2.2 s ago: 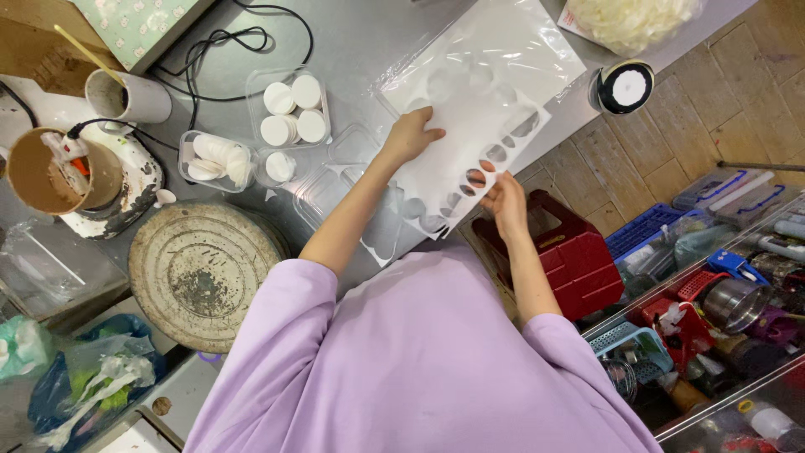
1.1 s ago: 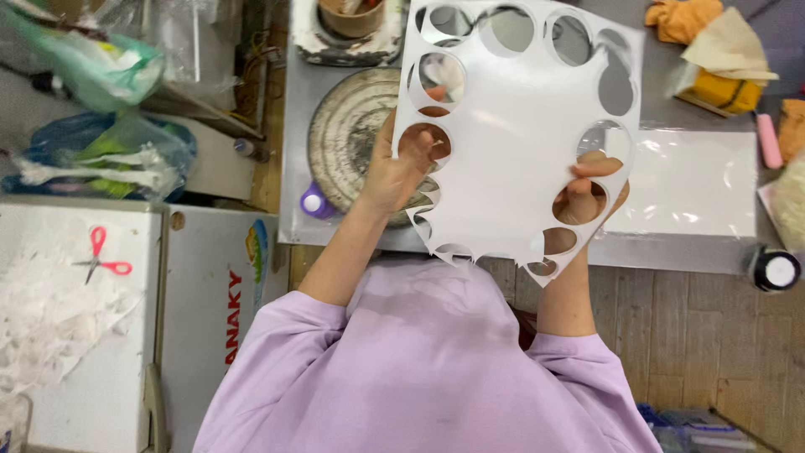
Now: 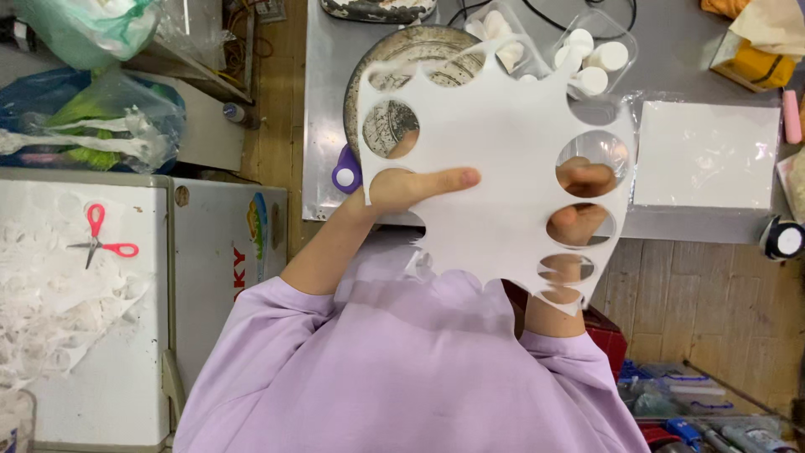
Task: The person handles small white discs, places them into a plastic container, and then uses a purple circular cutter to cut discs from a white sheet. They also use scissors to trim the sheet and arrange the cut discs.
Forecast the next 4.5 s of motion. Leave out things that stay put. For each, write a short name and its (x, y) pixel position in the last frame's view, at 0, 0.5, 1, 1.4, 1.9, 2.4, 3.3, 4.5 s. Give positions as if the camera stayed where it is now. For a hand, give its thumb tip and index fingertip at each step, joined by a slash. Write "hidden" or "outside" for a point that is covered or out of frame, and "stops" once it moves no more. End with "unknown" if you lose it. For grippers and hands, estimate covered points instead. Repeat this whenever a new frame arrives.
white sheet with circular holes: (497, 170) (489, 145) (462, 154) (445, 121) (359, 79) (418, 94) (444, 123) (474, 138)
left hand: (466, 181)/(472, 156) (398, 142)/(405, 87) (398, 164)/(394, 126) (414, 135)/(381, 175) (370, 101)/(397, 128) (437, 117)/(452, 135) (360, 161)/(367, 154) (124, 105)/(132, 99)
right hand: (553, 221)/(562, 190) (550, 202)/(564, 182) (524, 193)/(533, 172) (488, 140)/(504, 129) (626, 26)/(636, 20) (531, 97)/(534, 81) (503, 125)/(512, 121) outside

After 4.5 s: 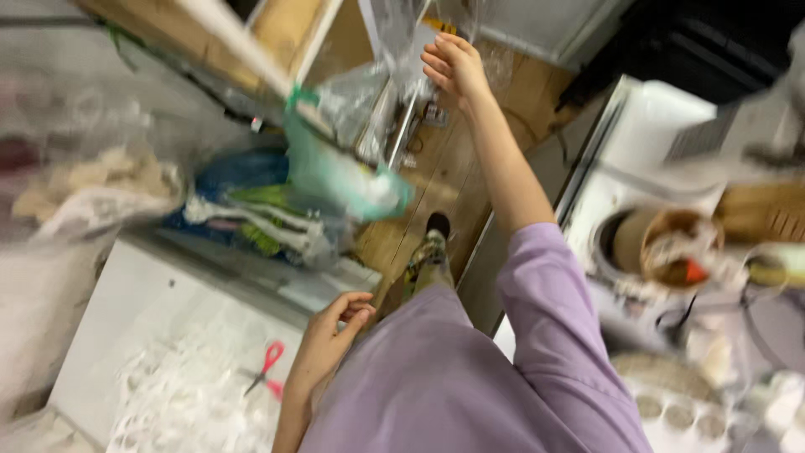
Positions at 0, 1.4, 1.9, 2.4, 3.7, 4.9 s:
glossy white square board: hidden (556, 103) (521, 258) (750, 382) outside outside
left hand: (366, 312)/(368, 296) (355, 334)/(362, 313) (345, 370)/(355, 339) (592, 445)/(595, 411) (791, 280)/outside (777, 277)/outside
right hand: (432, 22)/(429, 18) (595, 232)/(583, 217) (621, 430)/(610, 394) outside outside outside

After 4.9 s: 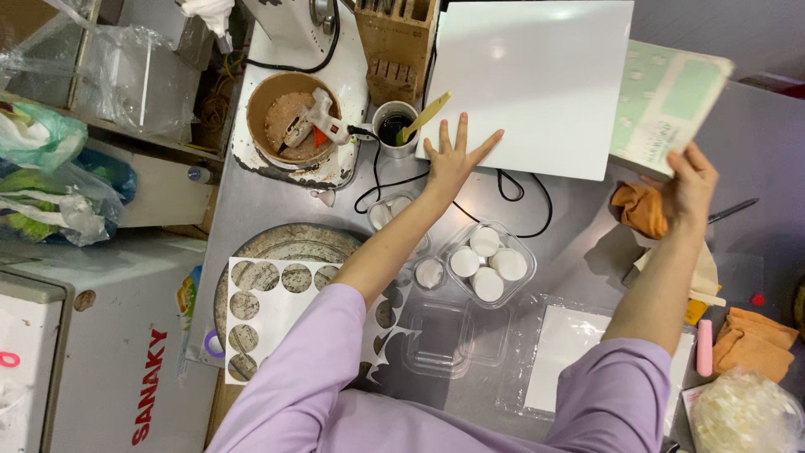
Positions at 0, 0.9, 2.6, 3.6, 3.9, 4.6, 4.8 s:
white sheet with circular holes: (287, 315) (287, 315) (287, 315) (287, 315) (308, 323) (336, 331) (271, 362)
glossy white square board: (528, 88) (507, 127) stops
mint green patterned book: (660, 107) (528, 79) hidden hidden (482, 171) stops
left hand: (462, 138)/(514, 116) (456, 175)/(459, 142) (314, 397)/(317, 368) (337, 367)/(334, 337) (336, 368)/(335, 339) (217, 330)/(216, 310) (231, 362)/(222, 334)
right hand: (668, 139)/(674, 111) (591, 105)/(587, 88) outside (400, 353)/(406, 336) (384, 322)/(397, 310) (408, 335)/(427, 339) (375, 339)/(393, 341)

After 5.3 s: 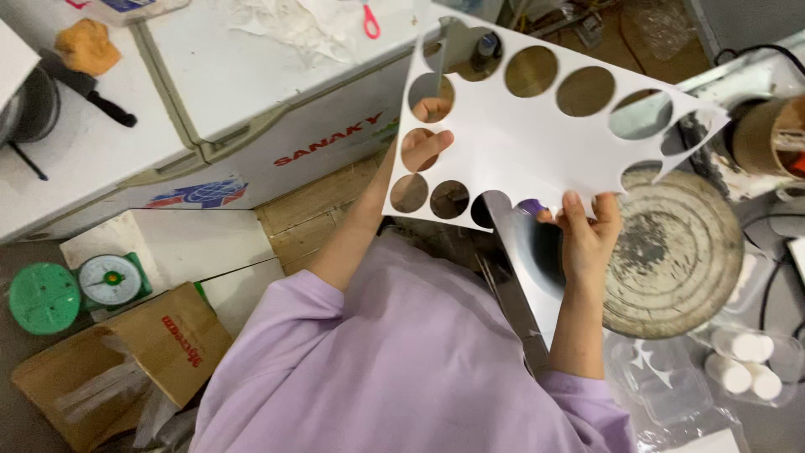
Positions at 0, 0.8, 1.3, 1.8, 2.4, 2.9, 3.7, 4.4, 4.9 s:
white sheet with circular holes: (535, 141) outside outside outside outside outside outside outside outside
pink-handled scissors: (369, 18) (369, 18) (369, 18) (395, 35) (393, 31) outside outside outside outside
left hand: (456, 137)/(456, 123) (185, 68)/(167, 42) (248, 9)/(237, 6) (201, 26)/(200, 35) outside outside/(162, 4) outside outside outside
right hand: (568, 196)/(577, 200) outside/(378, 8) outside (392, 51)/(400, 13) (407, 41)/(396, 22) outside outside outside outside

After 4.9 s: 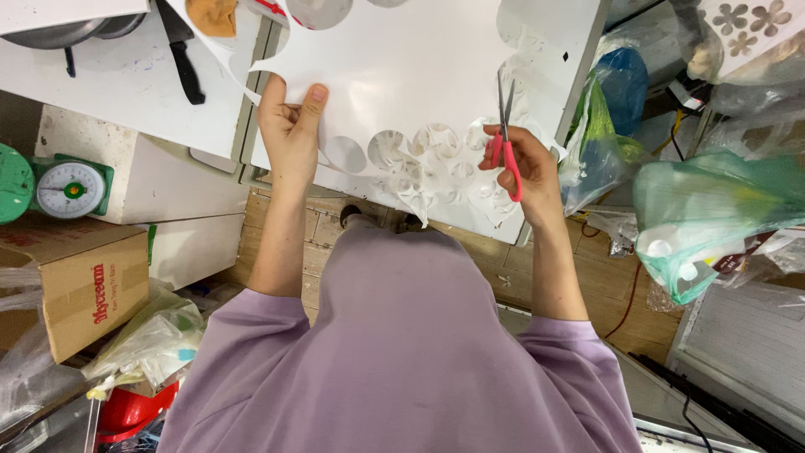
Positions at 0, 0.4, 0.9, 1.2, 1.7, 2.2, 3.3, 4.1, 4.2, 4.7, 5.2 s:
white sheet with circular holes: (400, 65) (413, 87) (423, 104) (416, 103) (425, 93) (491, 79) (428, 54) (426, 65) (424, 65) (436, 82) (442, 105)
pink-handled scissors: (504, 136) (510, 132) (525, 113) (522, 107) (541, 103) (563, 135) (479, 149) (484, 143) (487, 136) (498, 121) (508, 110)
left hand: (323, 84)/(315, 84) (338, 96)/(327, 102) (353, 111)/(341, 116) (345, 108)/(334, 117) (366, 79)/(341, 36) (448, 106)/(440, 118) (423, 74)/(410, 105) (426, 96)/(409, 130) (425, 99)/(406, 135) (438, 125)/(419, 152) (440, 159)/(432, 177)
right hand: (498, 176)/(488, 133) (485, 156)/(496, 126) (515, 147)/(508, 110) (497, 118)/(509, 107) (499, 120)/(533, 102) (524, 117)/(559, 119) (457, 176)/(470, 146) (463, 158)/(477, 144) (467, 157)/(477, 138) (476, 148)/(491, 132) (490, 136)/(498, 118)

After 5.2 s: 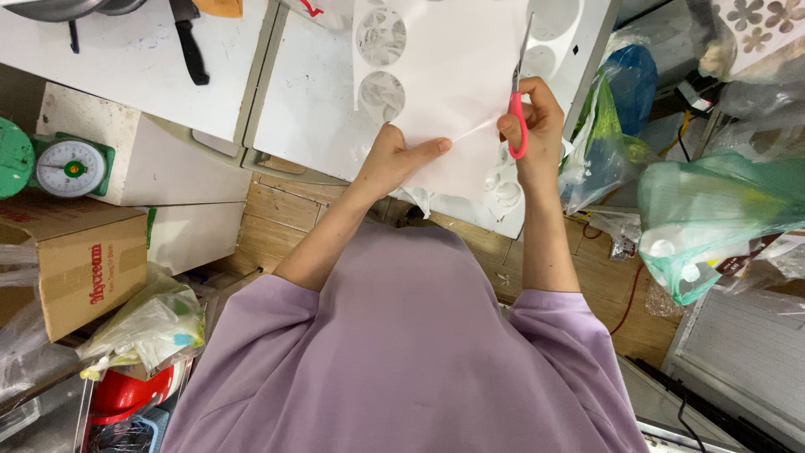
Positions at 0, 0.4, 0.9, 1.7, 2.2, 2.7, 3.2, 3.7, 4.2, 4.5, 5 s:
white sheet with circular holes: (450, 88) (450, 100) (445, 66) (394, 66) (394, 65) (405, 79) (421, 88) (413, 81) (410, 45) (402, 36) (399, 45)
pink-handled scissors: (517, 93) (550, 67) (563, 96) (478, 141) (481, 134) (489, 120) (508, 97) (500, 105) (492, 113) (478, 139) (456, 130)
left hand: (447, 144)/(437, 162) (438, 165)/(413, 179) (435, 153)/(460, 150) (434, 88)/(422, 133) (435, 91)/(421, 139) (444, 105)/(435, 148) (454, 124)/(438, 166) (443, 132)/(427, 172) (410, 93)/(407, 86) (368, 61)/(360, 39) (372, 74)/(368, 49)
right hand: (499, 119)/(507, 103) (507, 84)/(524, 78) (522, 79)/(542, 82) (457, 170)/(463, 137) (461, 161)/(463, 130) (467, 141)/(469, 132) (497, 128)/(487, 104) (482, 118)/(489, 128) (464, 128)/(465, 119) (460, 167)/(458, 142) (436, 162)/(440, 134)

